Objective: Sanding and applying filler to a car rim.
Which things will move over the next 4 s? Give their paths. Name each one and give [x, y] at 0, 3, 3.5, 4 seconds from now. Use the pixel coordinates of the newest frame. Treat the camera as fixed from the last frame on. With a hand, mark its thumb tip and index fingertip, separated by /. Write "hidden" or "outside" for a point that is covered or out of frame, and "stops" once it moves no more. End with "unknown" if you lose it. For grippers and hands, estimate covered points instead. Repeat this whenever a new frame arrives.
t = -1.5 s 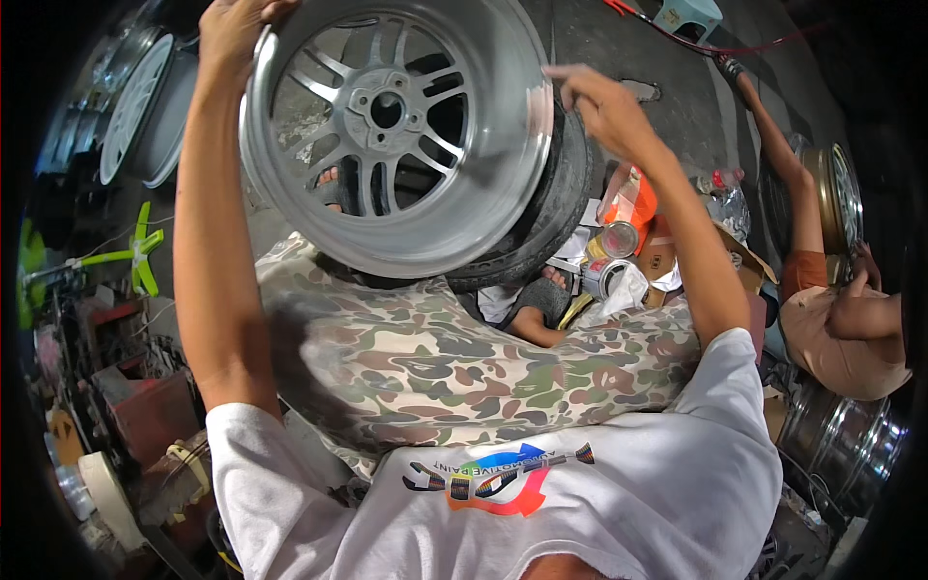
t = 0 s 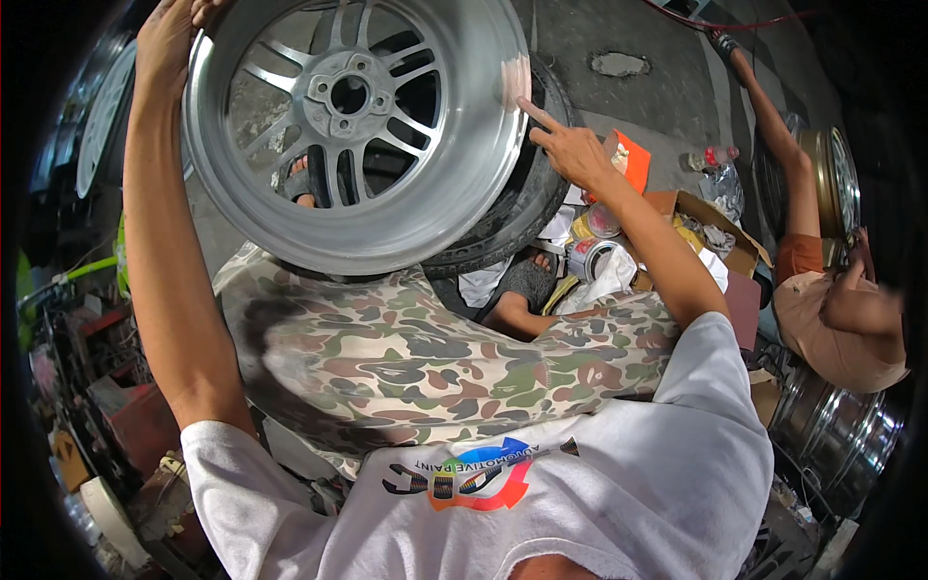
right hand: [553, 145]/[546, 141] [568, 118]/[559, 118] [565, 113]/[549, 110] [562, 136]/[559, 134]

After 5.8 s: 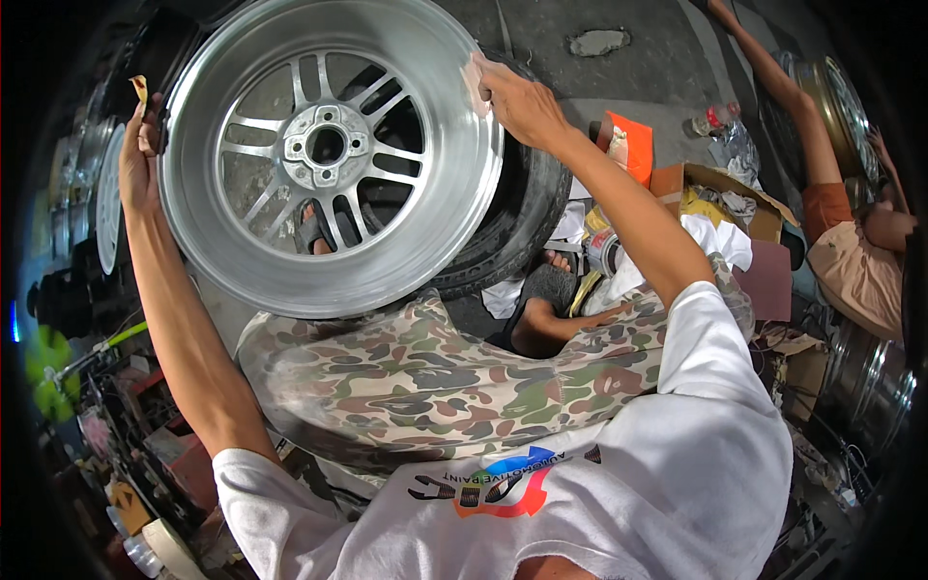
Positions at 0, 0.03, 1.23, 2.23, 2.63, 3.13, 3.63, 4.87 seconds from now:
silver alloy car rim: [331, 152] [332, 152] [320, 170] [280, 187] [280, 187] [310, 175] [315, 180] [315, 184]
small yellow filler card: [139, 90] [141, 88] hidden [214, 47] [209, 33] hidden hidden hidden
left hand: [138, 115]/[152, 100] [139, 116]/[152, 99] [148, 97]/[162, 83] [173, 68]/[176, 62] [175, 56]/[181, 48] [168, 60]/[173, 53] [158, 73]/[162, 66] [156, 73]/[160, 67]
right hand: [501, 94]/[493, 92] [501, 95]/[493, 93] [514, 100]/[509, 103] [380, 42]/[349, 43] [243, 70]/[221, 69] [534, 94]/[520, 94] [543, 130]/[530, 123] [552, 120]/[536, 114]

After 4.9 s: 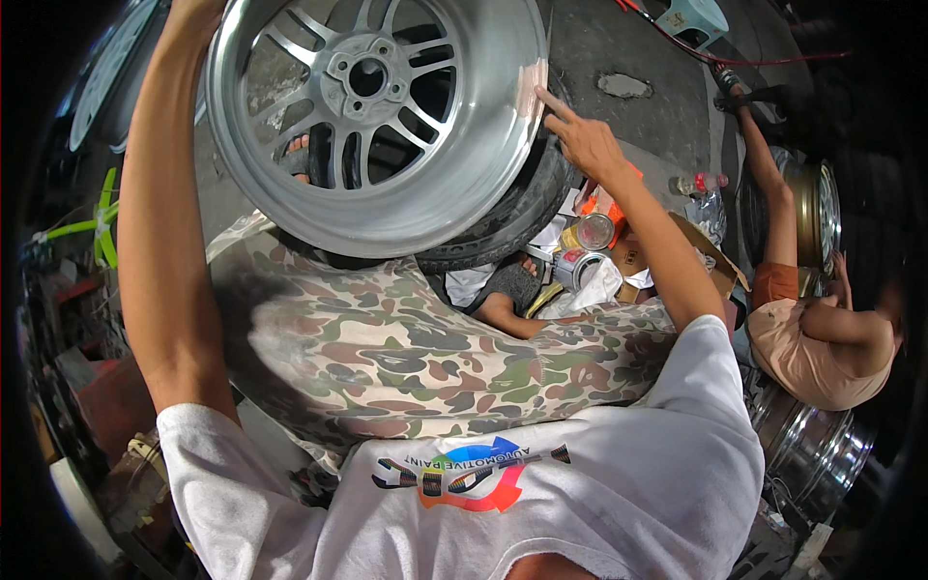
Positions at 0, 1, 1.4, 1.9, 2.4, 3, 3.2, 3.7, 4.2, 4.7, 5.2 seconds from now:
silver alloy car rim: [377, 96] [368, 99] [367, 72] [333, 81] [339, 82] [343, 83] [345, 83] [345, 84] [358, 81] [371, 75] [381, 75]
small yellow filler card: hidden hidden outside [228, 2] [236, 1] [240, 3] [243, 1] [244, 3] outside outside outside
left hand: outside outside outside [204, 5]/[211, 7] [209, 4]/[215, 7] [215, 5]/[220, 10] [216, 3]/[222, 8] [219, 5]/[226, 9] outside outside outside
right hand: [568, 135]/[556, 125] [562, 164]/[555, 158] [598, 141]/[589, 128] [551, 68]/[555, 64] [539, 59]/[541, 56] [539, 43]/[535, 39] [547, 47]/[543, 44] [537, 95]/[534, 93] [540, 114]/[545, 109] [539, 114]/[542, 109] [566, 92]/[563, 90]

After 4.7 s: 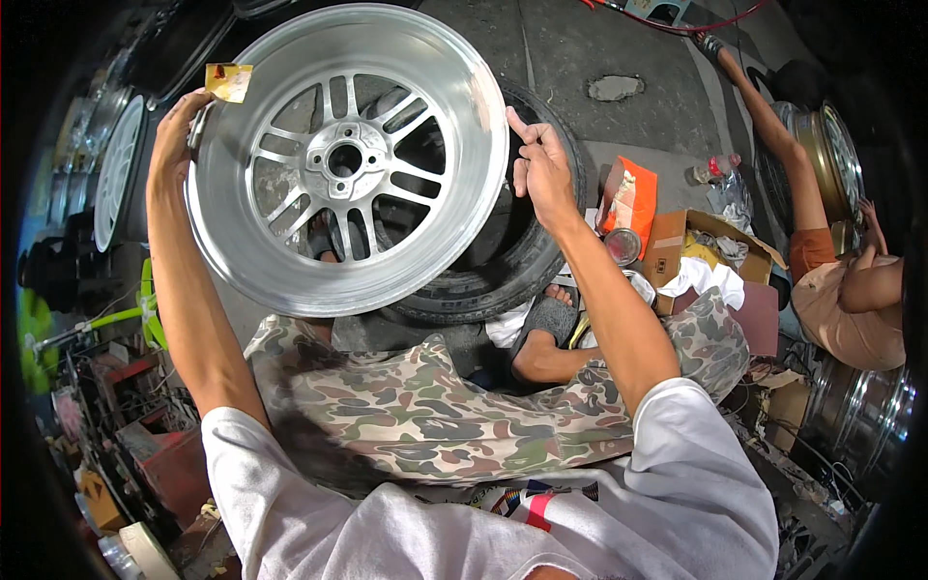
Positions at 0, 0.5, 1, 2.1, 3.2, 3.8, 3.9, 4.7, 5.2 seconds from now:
silver alloy car rim: [345, 159] [353, 160] [335, 164] [369, 150] [366, 152] [363, 152] [366, 150] [367, 160] [355, 163]
small yellow filler card: [228, 81] [232, 72] [267, 56] [240, 61] [227, 67] [249, 56] [255, 52] [262, 50] hidden
left hand: [203, 94]/[212, 91] [202, 85]/[211, 84] [235, 65]/[242, 69] [214, 76]/[220, 73] [207, 80]/[212, 78] [224, 69]/[230, 66] [228, 66]/[234, 63] [228, 61]/[238, 59] [239, 61]/[242, 60]
right hand: [529, 147]/[529, 143] [551, 115]/[548, 114] [396, 74]/[373, 58] [567, 132]/[568, 126] [551, 121]/[550, 121] [554, 158]/[551, 155] [562, 153]/[556, 141] [563, 137]/[556, 132] [566, 171]/[560, 167]

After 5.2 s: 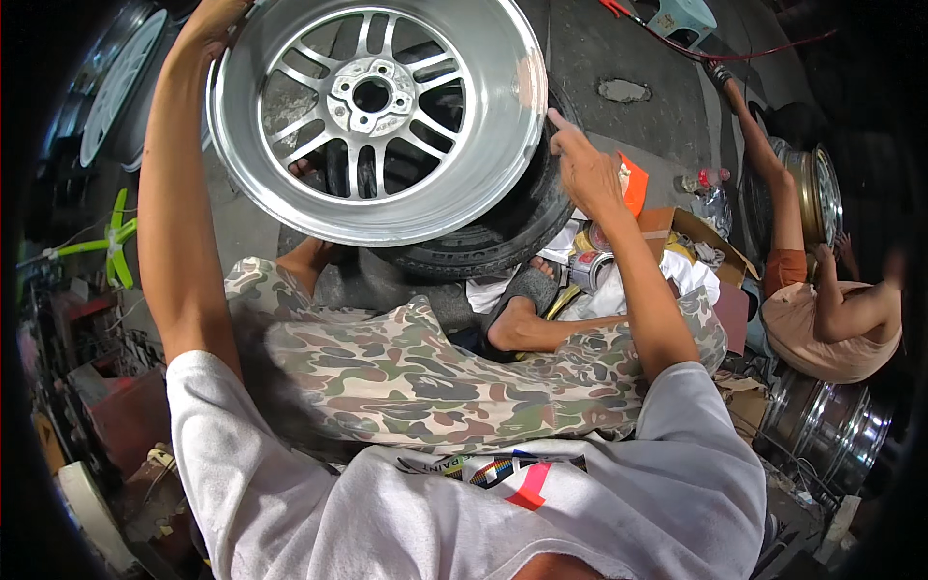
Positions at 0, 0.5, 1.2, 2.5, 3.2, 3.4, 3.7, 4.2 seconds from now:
silver alloy car rim: [377, 99] [386, 103] [416, 124] [451, 124] [477, 165] [487, 147] [454, 149] [494, 150]
small yellow filler card: hidden hidden hidden [366, 213] [428, 167] [384, 146] [293, 108] [474, 279]
left hand: outside outside outside [328, 162]/[344, 163] [381, 113]/[386, 119] outside [274, 46]/[308, 44] [444, 239]/[438, 237]
right hand: [570, 151]/[565, 147] [573, 136]/[568, 126] [460, 252]/[450, 205] [500, 14]/[503, 21] [567, 98]/[566, 117] outside outside [641, 160]/[626, 120]

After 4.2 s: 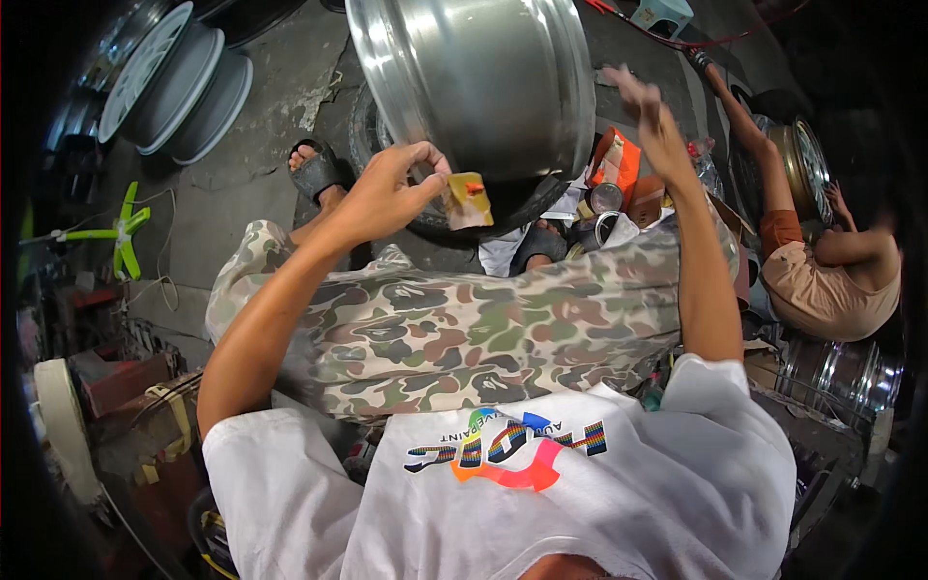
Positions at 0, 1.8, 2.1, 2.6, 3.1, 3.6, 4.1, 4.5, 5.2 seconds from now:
small yellow filler card: [467, 200] [417, 240] stops
white rag: [500, 254] [500, 254] [500, 254] [484, 241] [545, 228] [531, 219] [591, 222] [578, 206] [577, 172]
left hand: [440, 182]/[435, 182] [463, 275]/[454, 267] [467, 272]/[457, 265] [500, 220]/[476, 227] [521, 255]/[492, 266] [515, 220]/[498, 245] [567, 251]/[561, 250] [524, 188]/[535, 213] [558, 222]/[559, 206]
right hand: [617, 99]/[603, 74] [637, 159]/[631, 134] [647, 156]/[642, 139] [629, 162]/[629, 147] [636, 163]/[636, 144] [627, 186]/[627, 168] [639, 173]/[642, 153] [664, 226]/[659, 195] [585, 241]/[591, 232]

